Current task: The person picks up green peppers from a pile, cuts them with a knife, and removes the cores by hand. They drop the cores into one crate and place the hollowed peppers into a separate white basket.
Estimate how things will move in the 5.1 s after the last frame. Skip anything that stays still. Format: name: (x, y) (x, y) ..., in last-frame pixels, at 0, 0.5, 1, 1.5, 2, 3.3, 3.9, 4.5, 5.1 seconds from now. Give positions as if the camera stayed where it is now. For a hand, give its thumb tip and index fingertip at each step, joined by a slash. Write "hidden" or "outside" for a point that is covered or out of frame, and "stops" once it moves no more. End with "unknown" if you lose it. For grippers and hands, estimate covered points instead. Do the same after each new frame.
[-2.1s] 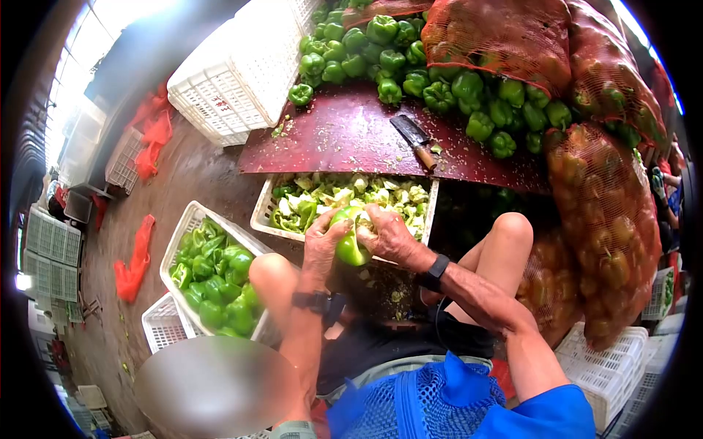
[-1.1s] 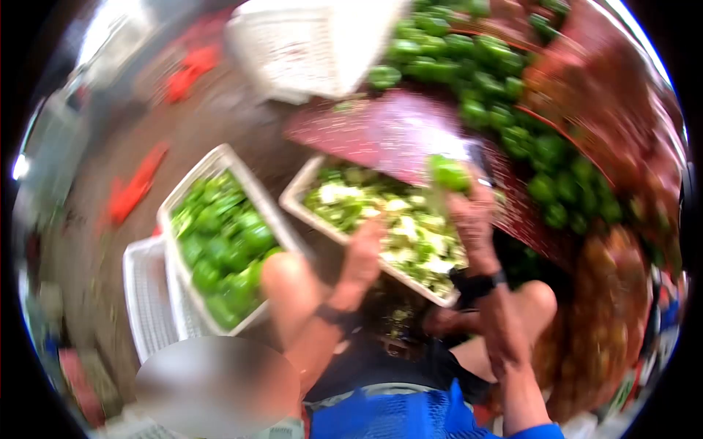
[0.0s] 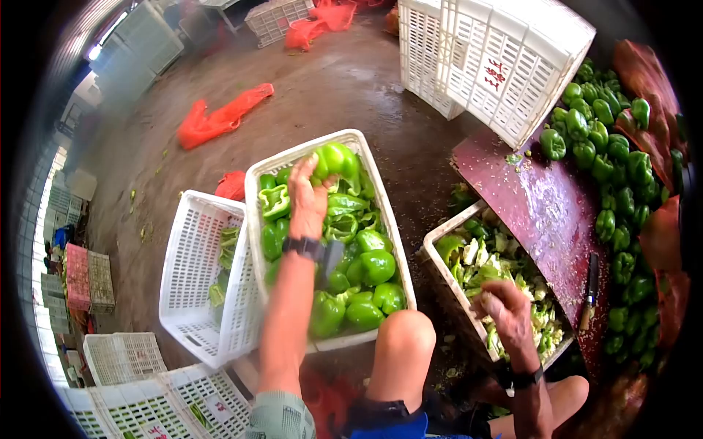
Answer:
cleaver with wooden handle: (591, 290) (591, 290) (591, 290) (591, 290) hidden (587, 310) (569, 270) (590, 278) (583, 283)
green bell pepper: (623, 267) (623, 267) (623, 267) (613, 308) (605, 288) (564, 276) (573, 279) (561, 279) (557, 291)
left hand: (313, 155)/(316, 149) (341, 162)/(333, 160) (350, 173)/(346, 156) (547, 304)/(553, 277) (584, 305)/(584, 287) (579, 287)/(582, 265) (567, 279)/(569, 261) (569, 289)/(579, 268) (580, 279)/(574, 277)
right hand: (486, 293)/(482, 287) (513, 306)/(508, 304) (631, 317)/(630, 317) (622, 303)/(620, 318) (611, 294)/(618, 282) (590, 342)/(589, 340) (569, 302)/(568, 306) (584, 307)/(584, 307) (578, 315)/(581, 302)

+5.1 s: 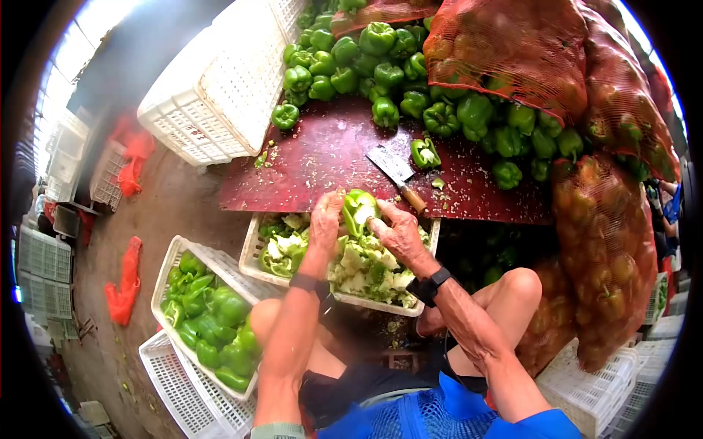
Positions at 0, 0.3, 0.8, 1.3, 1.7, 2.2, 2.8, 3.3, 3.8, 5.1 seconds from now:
green bell pepper: (359, 211) (369, 222) (380, 241) (360, 244) (354, 259) (187, 297) hidden hidden hidden hidden
green pepper half: (425, 154) (425, 154) (425, 154) (425, 154) (425, 154) (425, 154) (425, 154) (425, 140) (317, 273) (344, 287)
left hand: (341, 192)/(345, 193) (373, 221)/(363, 204) (387, 251)/(382, 224) (355, 243)/(355, 218) (345, 270)/(320, 220) (174, 296)/(173, 283) (196, 298)/(187, 295) (202, 271)/(207, 254) (300, 259)/(306, 239) (328, 299)/(330, 269)
right hand: (371, 216)/(371, 203) (365, 223)/(374, 227) (380, 243)/(389, 235) (428, 231)/(417, 226) (361, 237)/(347, 228) (246, 266)/(242, 259) (433, 149)/(439, 149) (417, 147)/(428, 141) (328, 284)/(325, 256) (357, 255)/(349, 260)

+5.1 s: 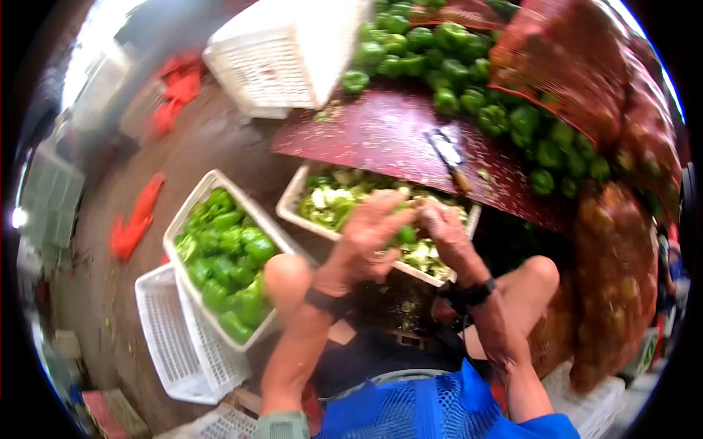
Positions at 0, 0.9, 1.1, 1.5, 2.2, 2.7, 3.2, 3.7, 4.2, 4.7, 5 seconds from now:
cleaver with wooden handle: (449, 159) (449, 159) (449, 159) (449, 159) (449, 159) (455, 155) (446, 170) (420, 164) (456, 167) stops
green bell pepper: (542, 182) (542, 182) (542, 182) (541, 176) (417, 153) (423, 161) (422, 160) (423, 158) (424, 163) (431, 179) (433, 193)
left hand: (391, 236)/(407, 201) (246, 226)/(244, 223) (246, 219)/(246, 208) (237, 215)/(233, 204) (414, 147)/(408, 137) (416, 159)/(413, 146) (420, 160)/(415, 144) (415, 163)/(411, 140) (414, 159)/(420, 145) (436, 185)/(436, 163) (434, 199)/(440, 175)
right hand: (423, 202)/(411, 209) (425, 208)/(421, 213) (465, 188)/(461, 193) (535, 173)/(551, 172) (424, 163)/(436, 136) (460, 172)/(464, 172) (461, 190)/(461, 190) (432, 179)/(438, 186) (444, 174)/(449, 156) (439, 194)/(448, 159) (440, 199)/(448, 175)

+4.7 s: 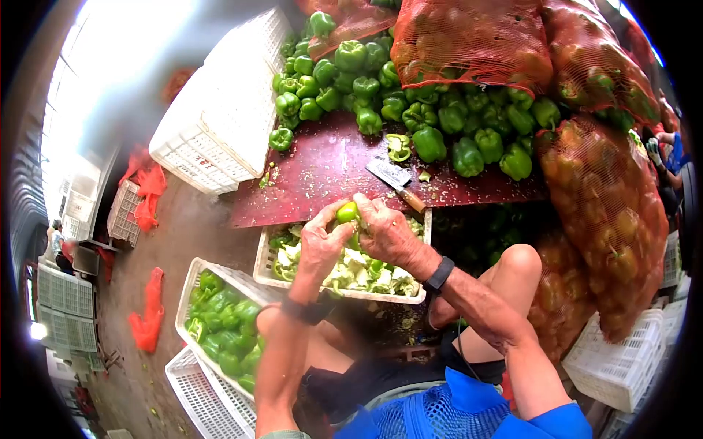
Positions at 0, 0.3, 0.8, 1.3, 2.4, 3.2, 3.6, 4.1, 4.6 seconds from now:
green bell pepper: (349, 217) (353, 234) (332, 247) (324, 249) hidden hidden hidden hidden hidden
green pepper half: (398, 147) (398, 147) (398, 147) (398, 147) (398, 147) (394, 154) (398, 160) (321, 270) (332, 283)
left hand: (351, 223)/(348, 201) (349, 238)/(350, 213) (317, 242)/(329, 219) (318, 240)/(332, 225) (228, 292)/(219, 280) (243, 274)/(245, 258) (269, 291)/(270, 264) (315, 252)/(319, 241) (322, 261)/(330, 262)
right hand: (364, 226)/(358, 191) (362, 233)/(361, 208) (385, 213)/(386, 213) (336, 246)/(336, 249) (466, 157)/(474, 153) (397, 148)/(398, 143) (411, 155)/(408, 151) (339, 266)/(338, 256) (344, 279)/(338, 265)

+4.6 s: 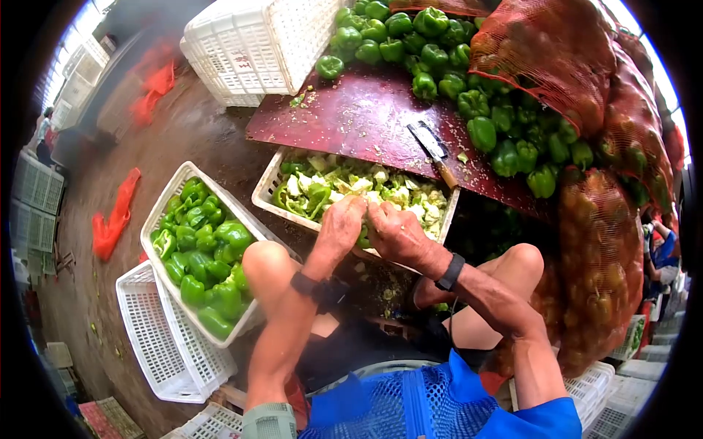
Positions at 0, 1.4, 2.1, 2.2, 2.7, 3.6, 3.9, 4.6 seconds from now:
green pepper half: (365, 225) (286, 201) (379, 149) (354, 146) (176, 231) hidden hidden hidden
large green bell pepper: (481, 134) (481, 134) (481, 134) (481, 134) (481, 134) (477, 128) (453, 122) (393, 140)
left hand: (361, 198)/(363, 203) (237, 185)/(265, 164) (315, 191)/(317, 175) (307, 183)/(303, 170) (162, 233)/(168, 224) (241, 136)/(246, 130) (365, 110)/(366, 108) (383, 137)/(378, 123)
right hand: (374, 225)/(373, 208) (338, 195)/(324, 185) (382, 157)/(369, 138) (357, 156)/(342, 131) (263, 205)/(249, 187) (471, 127)/(490, 117) (454, 123)/(464, 114) (440, 173)/(447, 167)

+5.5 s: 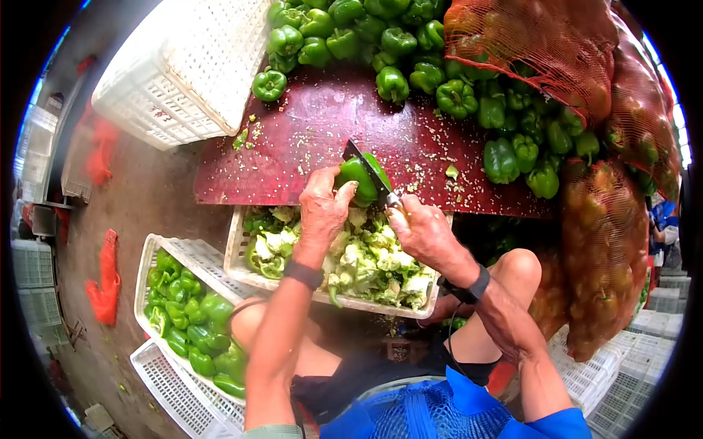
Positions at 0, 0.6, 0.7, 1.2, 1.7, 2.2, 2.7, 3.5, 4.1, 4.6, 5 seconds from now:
cleaver with wooden handle: (377, 180) (395, 178) (397, 167) (399, 173) stops
large green bell pepper: (360, 180) (343, 195) (346, 199) (358, 283) (337, 330) (314, 359) (349, 338) (276, 254) (122, 336) hidden hidden
left hand: (352, 182)/(343, 167) (325, 188)/(321, 171) (326, 191)/(327, 173) (351, 235)/(351, 229) (333, 283)/(336, 255) (304, 297)/(314, 260) (318, 282)/(332, 251) (277, 251)/(253, 231) (121, 322)/(119, 316) (156, 320)/(144, 315) (146, 316)/(136, 313)
right hand: (394, 212)/(402, 209) (404, 205)/(414, 196) (411, 196)/(420, 181) (371, 256)/(359, 224) (339, 286)/(347, 273) (383, 263)/(372, 260) (384, 282)/(363, 276) (299, 230)/(299, 204) (234, 278)/(238, 264) (304, 264)/(305, 255) (422, 126)/(427, 125)

